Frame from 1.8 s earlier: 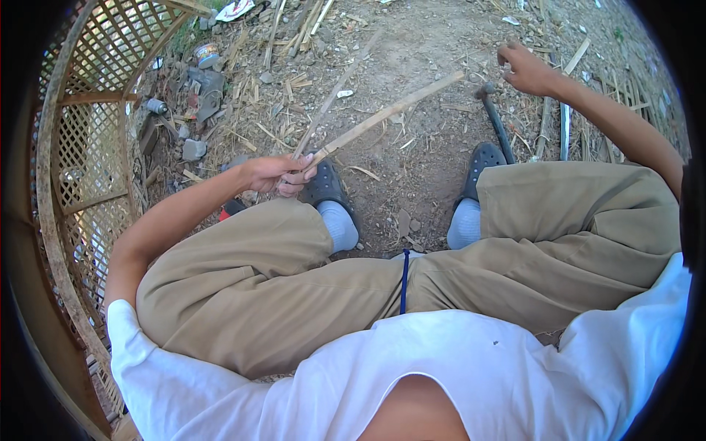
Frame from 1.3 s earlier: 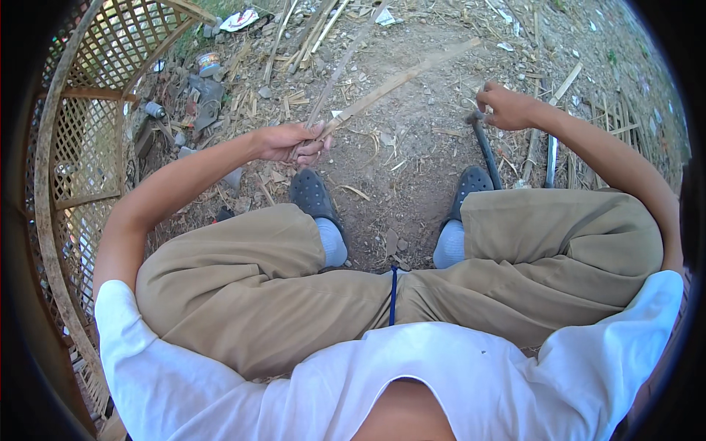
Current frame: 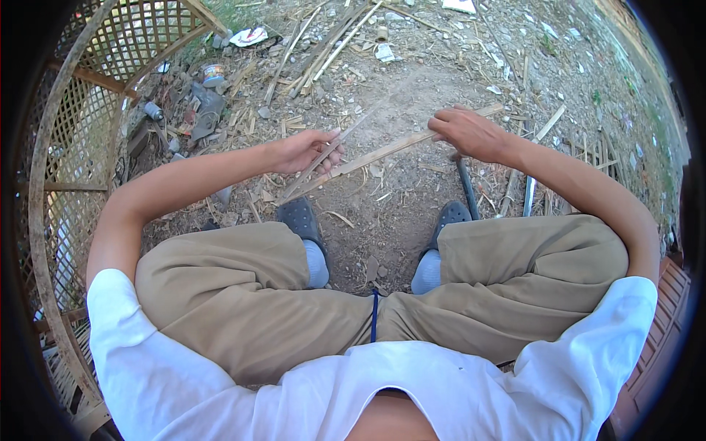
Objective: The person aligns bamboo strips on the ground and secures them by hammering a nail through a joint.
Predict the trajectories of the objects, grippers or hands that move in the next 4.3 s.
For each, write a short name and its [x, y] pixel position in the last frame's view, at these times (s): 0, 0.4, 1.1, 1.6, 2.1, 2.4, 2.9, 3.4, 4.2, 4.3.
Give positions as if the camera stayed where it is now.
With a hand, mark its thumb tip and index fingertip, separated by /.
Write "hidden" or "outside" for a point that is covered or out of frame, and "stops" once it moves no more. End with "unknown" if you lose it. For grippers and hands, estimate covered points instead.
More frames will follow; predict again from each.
V-shaped pair of joined bamboo strips: [381, 153] [378, 154] [376, 158] [379, 157] [370, 143] [364, 140] [368, 145] stops
single bamboo strip: [329, 42] [329, 42] [329, 42] [329, 42] [329, 42] [329, 42] [329, 42] [329, 42] [308, 27] [312, 26]
left hand: [336, 131]/[343, 153] [330, 120]/[320, 139] [329, 125]/[314, 146] [322, 156]/[328, 154] [288, 149]/[290, 145] [263, 166]/[263, 153] [264, 97]/[260, 88] [317, 72]/[313, 63] [293, 47]/[287, 54] [295, 47]/[287, 52]
right hand: [435, 141]/[438, 132] [428, 139]/[428, 129] [425, 142]/[424, 132] [427, 144]/[427, 136] [416, 133]/[411, 127] [408, 128]/[400, 122] [384, 145]/[375, 139] [400, 160]/[390, 154] [399, 151]/[386, 144] [399, 150]/[386, 143]

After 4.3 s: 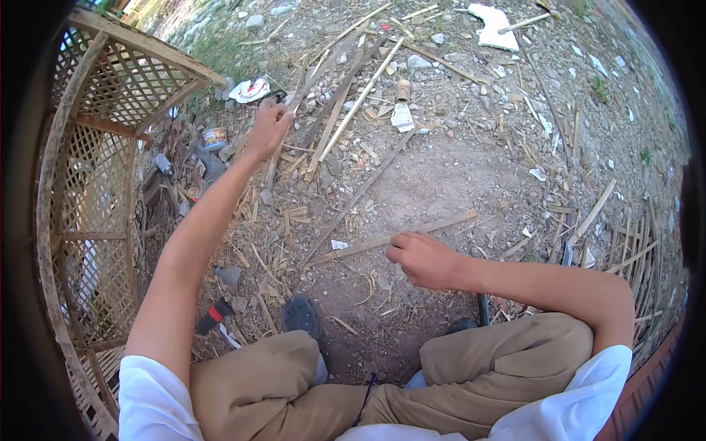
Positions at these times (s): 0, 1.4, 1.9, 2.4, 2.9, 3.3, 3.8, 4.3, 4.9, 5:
V-shaped pair of joined bamboo strips: [381, 241] [396, 231] [392, 235] [391, 254] [403, 248] [398, 246] [391, 245] [391, 247] [418, 231] [418, 232]
single bamboo strip: [311, 84] [528, 195] [512, 197] [474, 184] [452, 196] stops
left hand: [291, 116]/[283, 120] [361, 229]/[361, 203] [357, 254]/[356, 222] [348, 280]/[346, 260] [367, 271]/[365, 248] [361, 270]/[358, 244] [353, 271]/[350, 242] [355, 270]/[350, 240] [397, 270]/[414, 244] [398, 269]/[415, 244]
right hand: [408, 267]/[394, 258] [546, 283]/[544, 282] [522, 259]/[523, 260] [498, 222]/[501, 217] [474, 227]/[478, 213] [477, 228]/[482, 204] [473, 229]/[471, 212] stops

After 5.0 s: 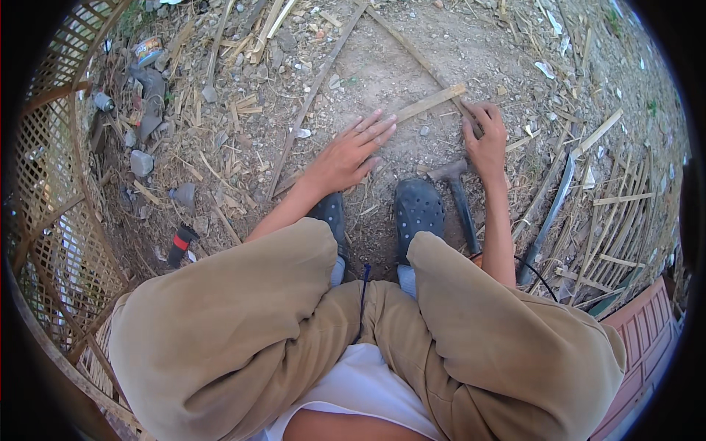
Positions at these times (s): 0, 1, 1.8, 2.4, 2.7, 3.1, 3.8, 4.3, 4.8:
V-shaped pair of joined bamboo strips: [399, 115] [396, 117] [361, 135] [370, 134] [368, 133] [368, 131] [370, 131] [369, 132] [343, 139]
left hand: [377, 159]/[397, 129] [369, 145]/[398, 126] [328, 120]/[335, 96] [309, 110]/[311, 88] [310, 111]/[315, 89] [309, 112]/[316, 89] [349, 145]/[355, 119] [351, 151]/[365, 128] [361, 162]/[373, 145]

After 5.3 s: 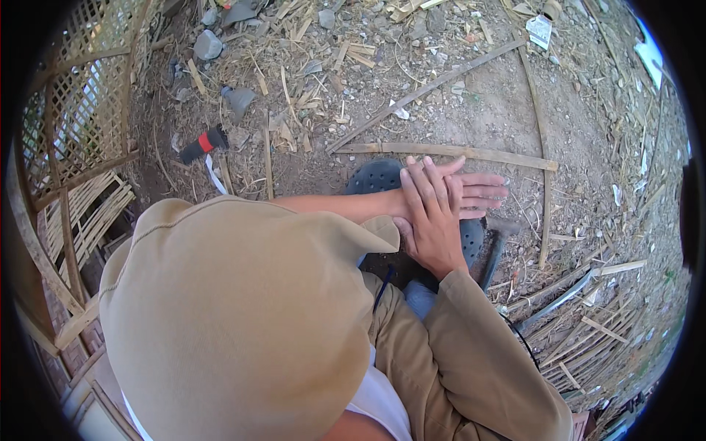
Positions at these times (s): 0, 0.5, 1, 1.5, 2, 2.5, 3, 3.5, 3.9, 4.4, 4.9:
left hand: [465, 162]/[495, 182] [462, 149]/[497, 175] [319, 74]/[319, 68] [293, 79]/[292, 74] [276, 36]/[274, 27] [316, 64]/[314, 60] [300, 46]/[298, 46] [295, 57]/[297, 51] [305, 69]/[303, 65] [304, 67]/[301, 64] [288, 67]/[284, 65]
right hand: [407, 210]/[414, 175] [461, 199]/[488, 156] [454, 212]/[460, 194] [439, 206]/[441, 205] stops

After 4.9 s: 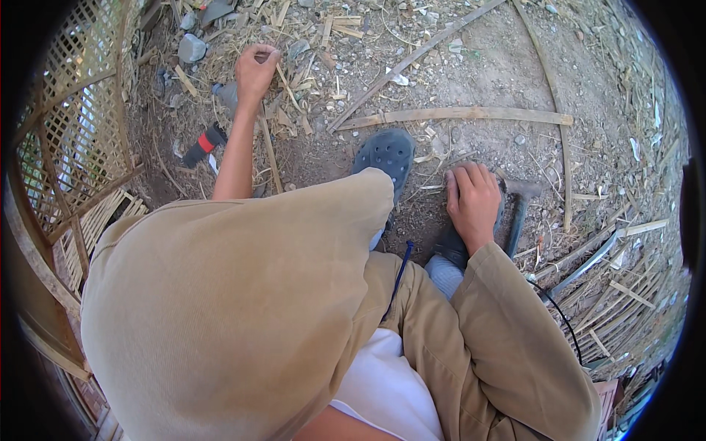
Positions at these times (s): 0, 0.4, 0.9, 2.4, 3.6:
left hand: [277, 52]/[272, 51] [286, 56]/[280, 57] [274, 34]/[282, 27] [285, 71]/[279, 63] [275, 70]/[286, 75]
right hand: [453, 175]/[457, 175] [452, 173]/[455, 174] [445, 170]/[449, 171] [439, 169]/[444, 170] [440, 173]/[444, 169]

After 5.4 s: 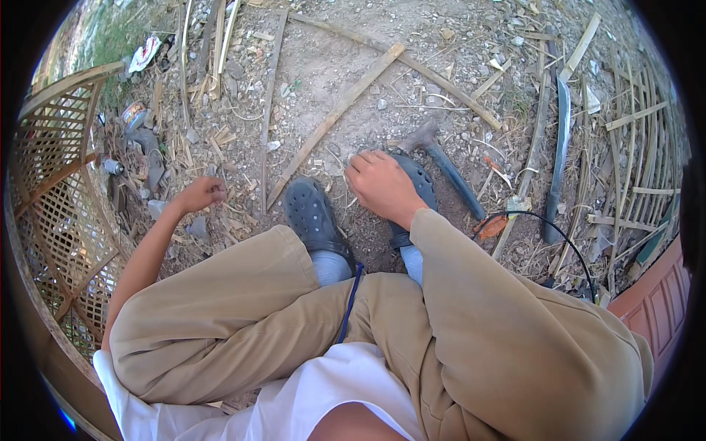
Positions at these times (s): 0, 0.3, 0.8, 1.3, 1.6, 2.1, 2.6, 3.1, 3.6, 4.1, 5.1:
V-shaped pair of joined bamboo strips: [331, 119] [331, 119] [331, 119] [331, 119] [334, 135] [333, 137] [330, 159] [335, 154] [341, 146] [355, 142] [340, 36]
left hand: [221, 196]/[219, 198] [221, 197]/[220, 199] [222, 186]/[215, 193] [244, 185]/[231, 179] [266, 174]/[251, 162] [264, 155]/[249, 142] [255, 130]/[245, 134] [206, 94]/[203, 117] [220, 96]/[218, 105] [244, 136]/[231, 107] [233, 66]/[212, 45]
right hand: [358, 183]/[358, 178] [359, 184]/[359, 178] [357, 184]/[358, 178] [353, 144]/[336, 132] [361, 120]/[343, 112] [374, 136]/[352, 123] [365, 163]/[366, 153] [369, 163]/[367, 151] [386, 162]/[384, 148] [406, 161]/[405, 147] [413, 49]/[417, 36]

